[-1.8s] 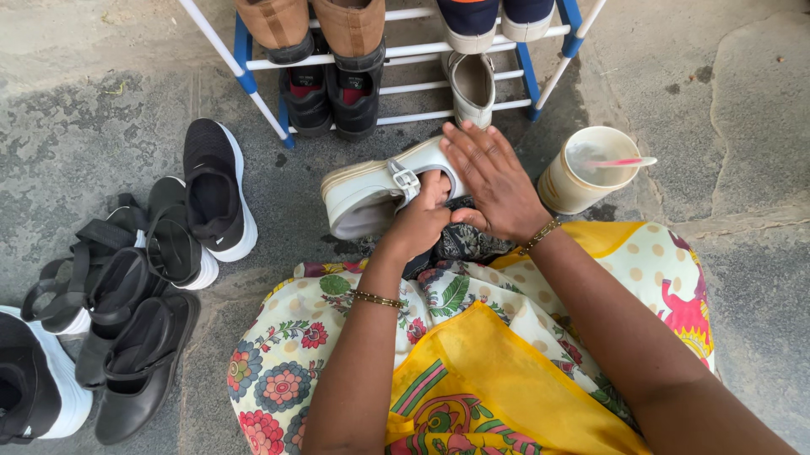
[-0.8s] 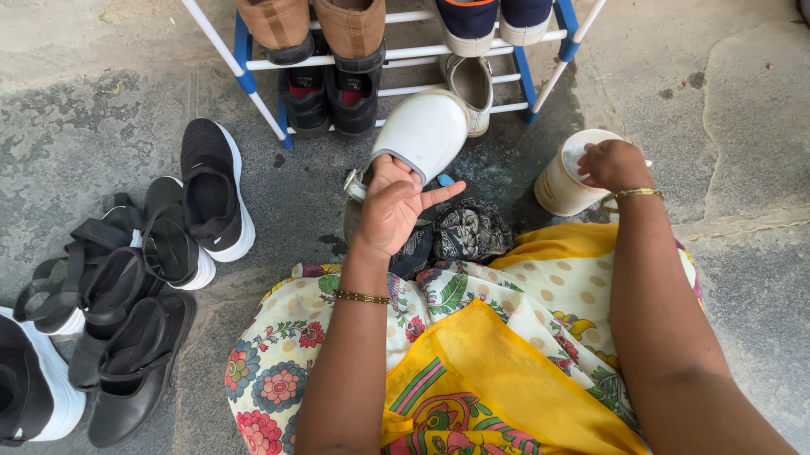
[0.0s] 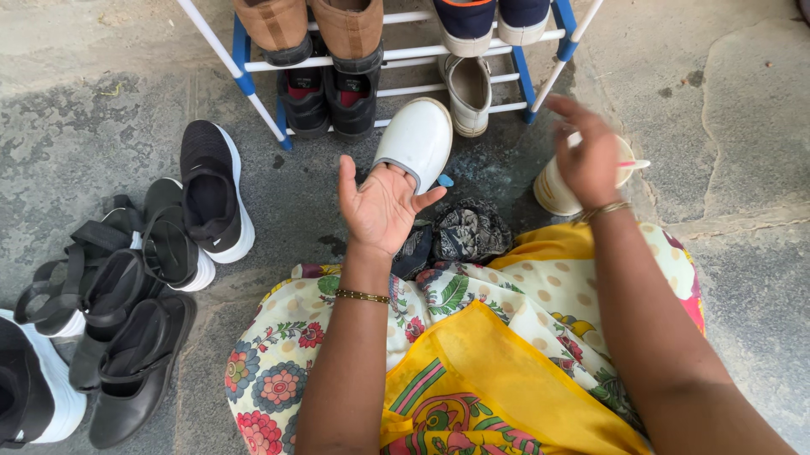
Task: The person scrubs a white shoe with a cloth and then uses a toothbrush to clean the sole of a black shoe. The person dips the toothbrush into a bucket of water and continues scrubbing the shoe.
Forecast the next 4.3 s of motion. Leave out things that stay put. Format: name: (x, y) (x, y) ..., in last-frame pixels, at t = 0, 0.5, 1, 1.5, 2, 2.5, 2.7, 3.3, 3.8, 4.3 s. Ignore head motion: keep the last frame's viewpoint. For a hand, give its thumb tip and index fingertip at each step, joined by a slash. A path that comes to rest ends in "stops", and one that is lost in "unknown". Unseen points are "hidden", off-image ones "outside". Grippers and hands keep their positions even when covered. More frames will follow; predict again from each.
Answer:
white buckle-strap shoe: (410, 152) (435, 170) (420, 186) (449, 149) (394, 150) (391, 164) (391, 164) (366, 164) (379, 164) (375, 160)
left hand: (340, 156)/(411, 135) (371, 159)/(451, 155) (428, 167)/(442, 171) (372, 166)/(447, 145) (302, 181)/(387, 140) (302, 184)/(373, 148) (301, 184)/(372, 151) (293, 192)/(357, 145) (383, 158)/(387, 150) (437, 189)/(436, 168)
right hand: (556, 123)/(549, 100) (450, 218)/(429, 149) (470, 164)/(455, 140) (442, 204)/(441, 148) (446, 225)/(428, 180) (569, 155)/(589, 171) (550, 170)/(564, 173) (429, 234)/(407, 195) (460, 198)/(445, 183) (448, 203)/(439, 149)

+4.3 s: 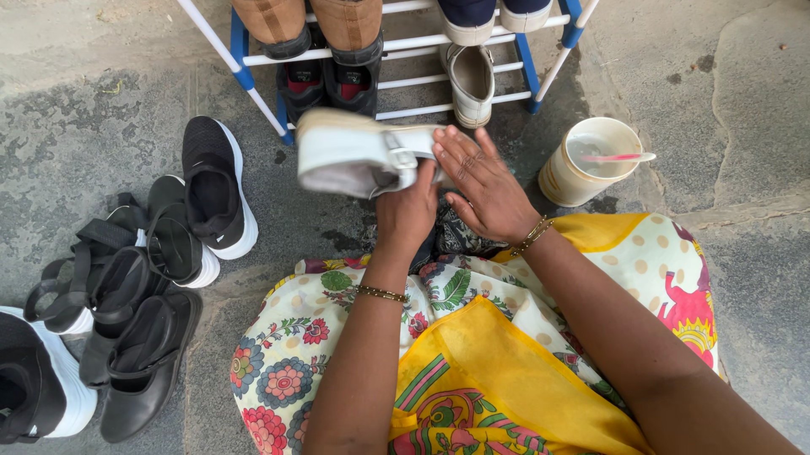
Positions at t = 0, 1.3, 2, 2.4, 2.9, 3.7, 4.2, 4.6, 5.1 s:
white buckle-strap shoe: (373, 154) (379, 185) (379, 185) (379, 185) (379, 185) (379, 185) (379, 185) (372, 179) (390, 179)
dark patterned cloth: (456, 236) (456, 236) (456, 236) (456, 236) (456, 236) (424, 262) (401, 220) (430, 223) (433, 237)
left hand: (437, 183)/(435, 162) (507, 196)/(509, 145) (596, 166)/(608, 136) (617, 118)/(632, 124) (515, 186)/(503, 188) (376, 233)/(363, 232) (390, 207)/(351, 193) (403, 220)/(361, 204) (398, 234)/(395, 238)
right hand: (447, 197)/(436, 142) (574, 166)/(580, 168) (590, 144)/(574, 131) (634, 103)/(604, 119) (562, 141)/(557, 133) (462, 241)/(455, 222) (410, 227)/(404, 174) (413, 219)/(408, 193) (416, 230)/(415, 226)

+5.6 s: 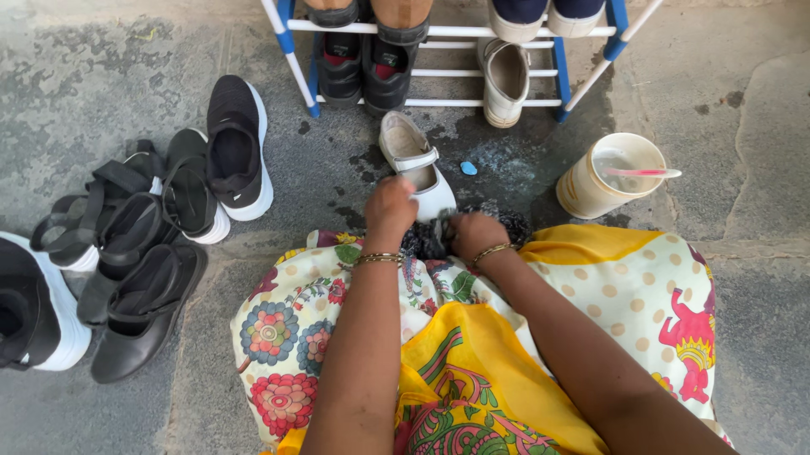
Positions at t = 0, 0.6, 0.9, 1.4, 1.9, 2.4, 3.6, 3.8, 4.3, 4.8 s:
white buckle-strap shoe: (416, 166) (414, 161) (410, 167) (415, 170) (404, 168) (376, 182) (418, 144) (425, 143) (414, 158) (399, 178)
dark patterned cloth: (445, 234) (476, 219) (441, 233) (443, 231) (437, 231) (436, 210) (513, 182) (473, 180) (466, 193) (465, 211)
left hand: (416, 200)/(410, 189) (439, 188)/(424, 183) (432, 193)/(419, 192) (437, 185)/(432, 191) (428, 190)/(421, 199) (403, 172)/(404, 182) (387, 144)/(413, 134) (392, 144)/(427, 136) (364, 160)/(408, 152) (371, 149)/(395, 160)
right hand: (457, 237)/(457, 228) (436, 237)/(427, 231) (455, 217)/(447, 210) (448, 231)/(446, 183) (446, 240)/(438, 194) (453, 215)/(444, 202) (574, 156)/(589, 132) (511, 171)/(502, 128) (446, 214)/(435, 187) (430, 251)/(423, 247)

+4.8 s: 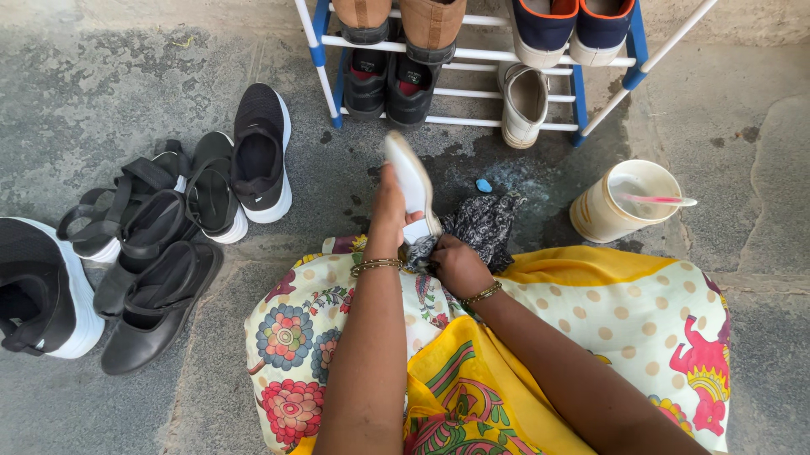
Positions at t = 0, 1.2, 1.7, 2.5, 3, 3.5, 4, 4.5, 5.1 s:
white buckle-strap shoe: (413, 192) (393, 190) (415, 196) (401, 190) (408, 198) (427, 198) (444, 189) (440, 182) (428, 183)
dark patterned cloth: (476, 227) (478, 222) (470, 226) (466, 236) (464, 233) (447, 225) (466, 226) (450, 225) (449, 227)
left hand: (388, 162)/(409, 175) (421, 174)/(415, 194) (446, 182)/(440, 205) (430, 202)/(429, 220) (368, 154)/(422, 170) (387, 154)/(448, 177) (360, 143)/(433, 155) (350, 144)/(432, 150) (368, 146)/(432, 155)
right hand: (438, 265)/(432, 261) (446, 248)/(432, 229) (464, 238)/(472, 213) (463, 238)/(484, 237) (461, 217)/(469, 189) (453, 232)/(452, 203) (491, 212)/(492, 197) (463, 231)/(451, 213) (461, 232)/(451, 216)

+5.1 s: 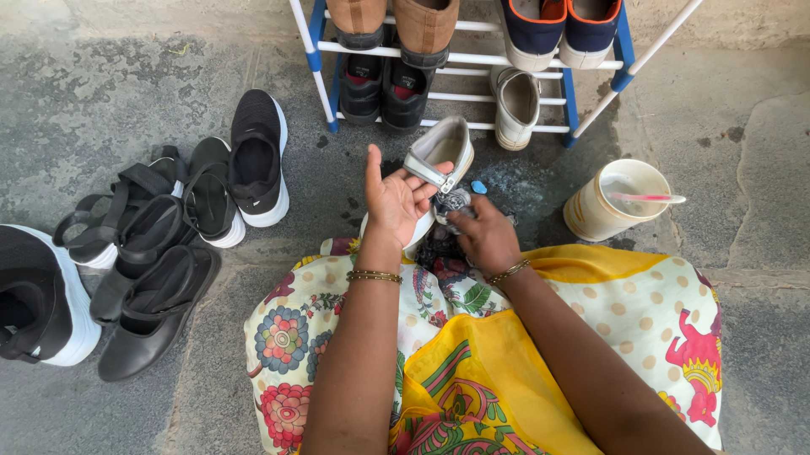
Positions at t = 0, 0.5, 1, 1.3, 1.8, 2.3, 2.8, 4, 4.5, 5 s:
white buckle-strap shoe: (428, 177) (422, 186) (416, 185) (412, 186) (378, 203) (387, 202) (387, 202) (402, 207) (404, 177) (411, 168)
dark patterned cloth: (447, 226) (449, 223) (466, 222) (472, 224) (440, 228) (443, 231) (391, 229) (361, 232) (392, 227) (431, 235)
left hand: (366, 147)/(429, 156) (405, 161)/(416, 167) (403, 163)/(417, 164) (407, 170)/(421, 170) (407, 188)/(392, 181) (429, 199)/(428, 198) (352, 202)/(340, 213) (221, 181)/(239, 195) (335, 170)/(323, 160) (420, 197)/(412, 190)
right hand: (459, 231)/(449, 215) (447, 236)/(453, 211) (485, 206)/(486, 198) (503, 191)/(510, 176) (458, 221)/(463, 200) (453, 228)/(457, 207) (451, 223)/(434, 199) (451, 219)/(449, 217) (456, 212)/(463, 205) (465, 212)/(467, 205)

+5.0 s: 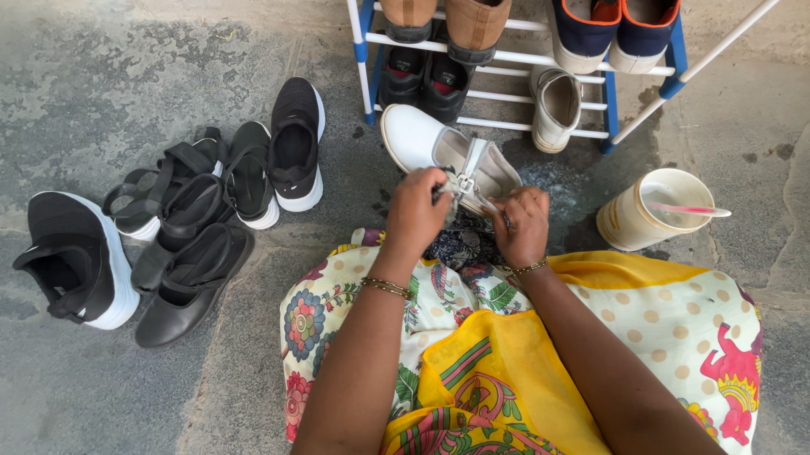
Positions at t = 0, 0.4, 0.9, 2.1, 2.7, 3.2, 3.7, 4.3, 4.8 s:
white buckle-strap shoe: (452, 161) (448, 167) (438, 182) (444, 163) (433, 161) (402, 155) (446, 161) (419, 155) (464, 167)
dark patterned cloth: (458, 231) (455, 227) (451, 236) (447, 234) (447, 234) (429, 236) (474, 212) (453, 244) (452, 249)
left hand: (450, 193)/(442, 185) (454, 185)/(448, 175) (447, 180)/(437, 193) (431, 180)/(392, 140) (427, 182)/(379, 130) (379, 160)/(349, 136) (446, 197)/(400, 132) (397, 169)/(357, 137) (453, 190)/(400, 140)
right hand: (493, 211)/(496, 204) (490, 212)/(488, 205) (485, 215)/(481, 210) (487, 207)/(498, 202) (487, 206)/(496, 180) (471, 255)/(467, 241) (479, 225)/(497, 175) (463, 237)/(466, 229) (465, 210)/(476, 204)

